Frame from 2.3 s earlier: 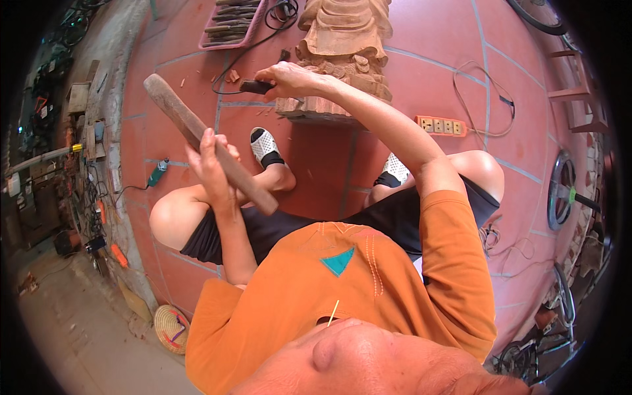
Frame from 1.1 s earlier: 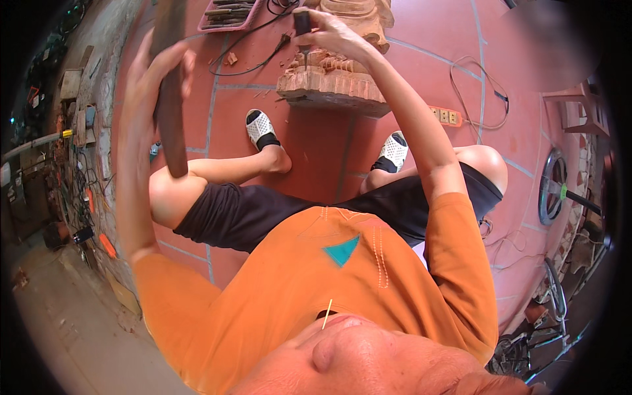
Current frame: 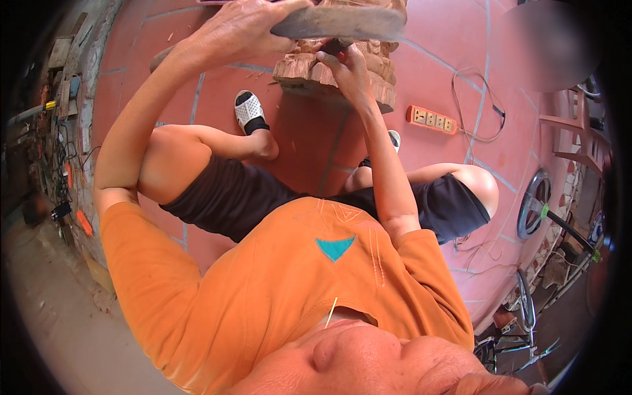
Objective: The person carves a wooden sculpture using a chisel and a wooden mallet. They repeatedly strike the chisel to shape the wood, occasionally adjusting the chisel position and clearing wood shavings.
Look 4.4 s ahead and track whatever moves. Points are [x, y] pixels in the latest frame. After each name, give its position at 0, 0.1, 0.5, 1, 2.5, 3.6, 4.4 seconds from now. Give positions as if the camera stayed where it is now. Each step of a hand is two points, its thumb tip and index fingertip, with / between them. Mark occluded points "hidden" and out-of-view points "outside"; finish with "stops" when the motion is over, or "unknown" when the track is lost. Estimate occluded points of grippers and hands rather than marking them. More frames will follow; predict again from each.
long wooden mallet: [286, 27] [303, 19] [283, 22] [308, 17] [297, 41] [288, 41] [280, 11]
dark-handled chisel: [332, 47] [333, 48] [340, 49] [346, 52] [334, 59] [332, 62] [353, 56]
left hand: [286, 45]/[305, 8] [311, 45]/outside [276, 42]/[283, 11] [320, 45]/[325, 5] [299, 58]/[300, 24] [290, 61]/[288, 27] [278, 24]/outside
right hand: [317, 55]/[320, 42] [317, 53]/[320, 41] [326, 53]/[330, 43] [331, 56]/[338, 45] [325, 56]/[335, 51] [317, 62]/[331, 57] [342, 54]/[351, 47]

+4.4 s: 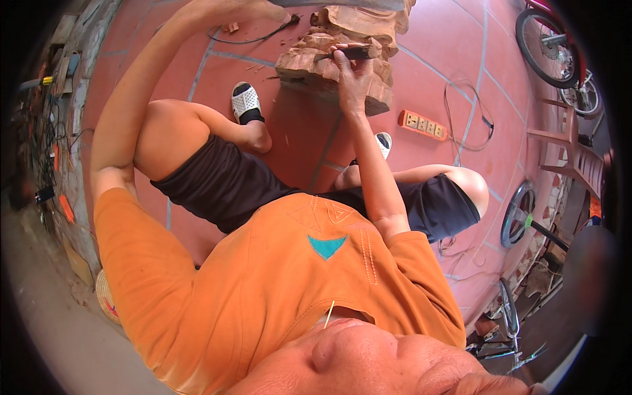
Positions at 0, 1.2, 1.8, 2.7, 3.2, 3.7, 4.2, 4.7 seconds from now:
long wooden mallet: [286, 2] [230, 5] [228, 12] [251, 26] [343, 12] [317, 22] [317, 30] [321, 31]
dark-handled chisel: [348, 53] [248, 91] [290, 61] [356, 51] [353, 50] [346, 53] [347, 57] [345, 59]
left hand: [284, 14]/outside [269, 8]/outside [277, 13]/outside [319, 26]/outside [342, 31]/outside [320, 39]/[331, 4] [317, 41]/[319, 15] [318, 42]/[326, 13]
right hand: [338, 51]/[346, 45] [262, 92]/[251, 79] [281, 70]/[289, 49] [345, 49]/[356, 41] [339, 50]/[350, 41] [334, 50]/[344, 43] [338, 51]/[346, 44] [340, 50]/[347, 45]

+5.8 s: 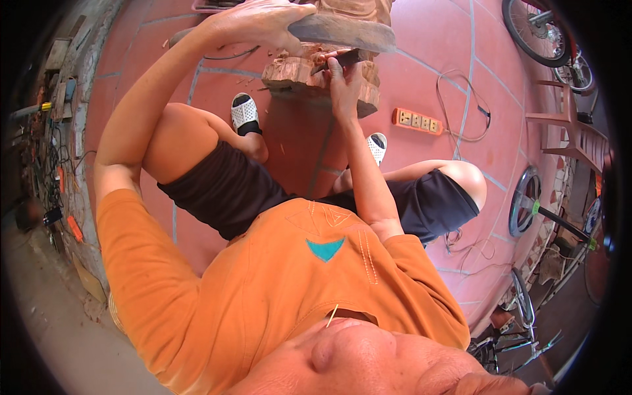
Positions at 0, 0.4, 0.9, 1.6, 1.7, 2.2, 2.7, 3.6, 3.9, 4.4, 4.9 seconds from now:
long wooden mallet: [299, 29] [309, 7] [318, 13] [319, 31] [329, 30] [308, 25] [304, 51] [308, 18] [241, 43] [307, 34] [307, 31]
dark-handled chisel: [342, 60] [340, 76] [345, 68] [342, 68] [342, 69] [344, 70] [333, 74] [350, 69] [345, 59] [340, 62] [347, 64]
left hand: [296, 49]/[298, 19] [320, 31]/outside [332, 39]/[328, 2] [327, 55]/[326, 20] [344, 57]/[341, 21] [311, 48]/[314, 13] [306, 68]/[304, 39] [312, 40]/[313, 2] [320, 29]/outside [306, 49]/[308, 21] [306, 52]/[302, 22]
right hand: [330, 58]/[333, 53] [327, 69]/[333, 65] [334, 64]/[336, 61] [330, 64]/[334, 57] [330, 65]/[334, 56] [340, 64]/[342, 62] [334, 68]/[336, 62] [344, 63]/[350, 58] [334, 57]/[341, 52] [328, 59]/[333, 55] [338, 60]/[342, 56]

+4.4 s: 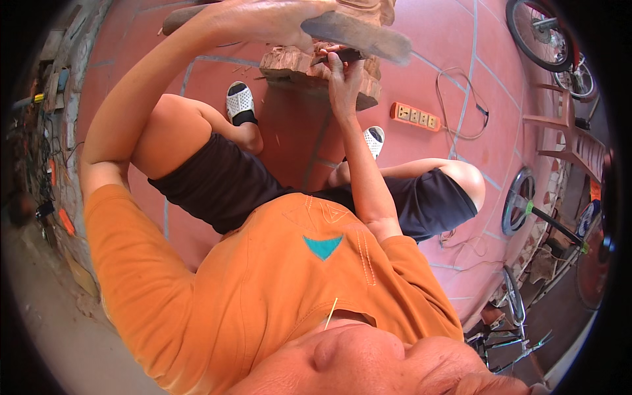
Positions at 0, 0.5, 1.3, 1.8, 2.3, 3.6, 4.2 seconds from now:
long wooden mallet: [311, 26] [311, 23] [332, 15] [330, 18] [307, 12] [217, 85] [254, 83]
dark-handled chisel: [342, 56] [349, 59] [347, 57] [346, 56] [346, 56] [295, 22] [288, 29]
left hand: [309, 41]/[313, 12] [309, 44]/[307, 12] [342, 39]/outside [336, 42]/[338, 8] [314, 37]/[308, 6] [241, 83]/[226, 71] [278, 87]/[263, 79]
right hand: [330, 52]/[335, 49] [340, 54]/[344, 50] [338, 53]/[343, 47] [335, 51]/[340, 46] [338, 52]/[342, 47] [283, 40]/[289, 16] [286, 42]/[286, 18]

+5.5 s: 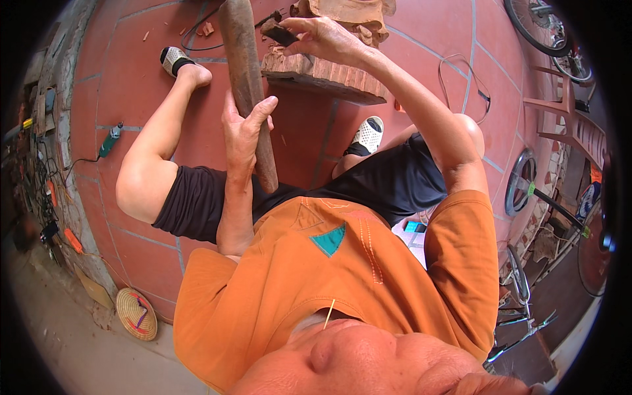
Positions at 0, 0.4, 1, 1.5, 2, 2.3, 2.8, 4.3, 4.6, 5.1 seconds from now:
long wooden mallet: [249, 89] [236, 85] [216, 88] [228, 88] [243, 96] [250, 98] [237, 101] [241, 101] [256, 101] [257, 101]
dark-handled chisel: [282, 37] [283, 38] [283, 38] [284, 39] [330, 25] [306, 37] [292, 47] [286, 45] [293, 47] [296, 47]
left hand: [275, 97]/[257, 84] [267, 94]/[247, 81] [255, 92]/[234, 77] [265, 86]/[244, 75] [266, 94]/[256, 88] [275, 100]/[261, 91] [270, 106]/[248, 87] [263, 101]/[243, 84] [276, 107]/[258, 91] [282, 108]/[263, 93]
right hand: [284, 51]/[276, 27] [284, 55]/[275, 26] [286, 55]/[279, 27] [287, 55]/[279, 27] [322, 41]/[315, 18] [300, 51]/[294, 28] [294, 61]/[285, 34] [289, 60]/[279, 31] [292, 63]/[280, 33] [297, 59]/[286, 33]

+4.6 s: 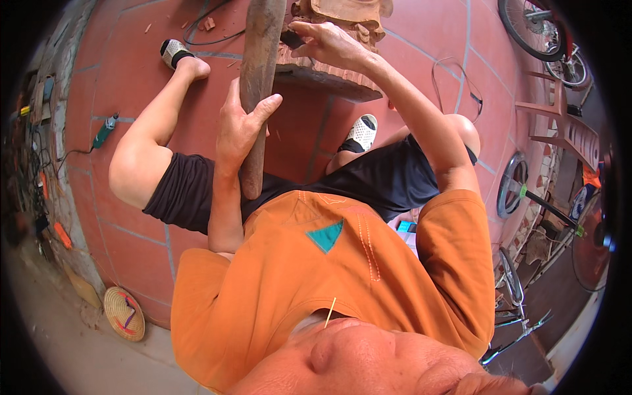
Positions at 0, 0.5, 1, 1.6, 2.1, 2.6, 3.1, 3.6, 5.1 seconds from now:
dark-handled chisel: [293, 40] [296, 41] [307, 35] [302, 38] [299, 47] [293, 46] [291, 45] [304, 39] [305, 39]
left hand: [275, 92]/[258, 78] [282, 93]/[263, 80] [283, 95]/[265, 81] [279, 96]/[257, 76] [289, 102]/[265, 87] [276, 98]/[258, 82] [271, 97]/[257, 88] [278, 102]/[267, 94] [288, 92]/[264, 72]
right hand: [291, 55]/[282, 26] [296, 52]/[287, 26] [301, 46]/[300, 26] [298, 52]/[296, 30] [296, 60]/[292, 32] [292, 62]/[285, 31] [292, 61]/[285, 31] [302, 50]/[296, 27] [299, 51]/[303, 29]

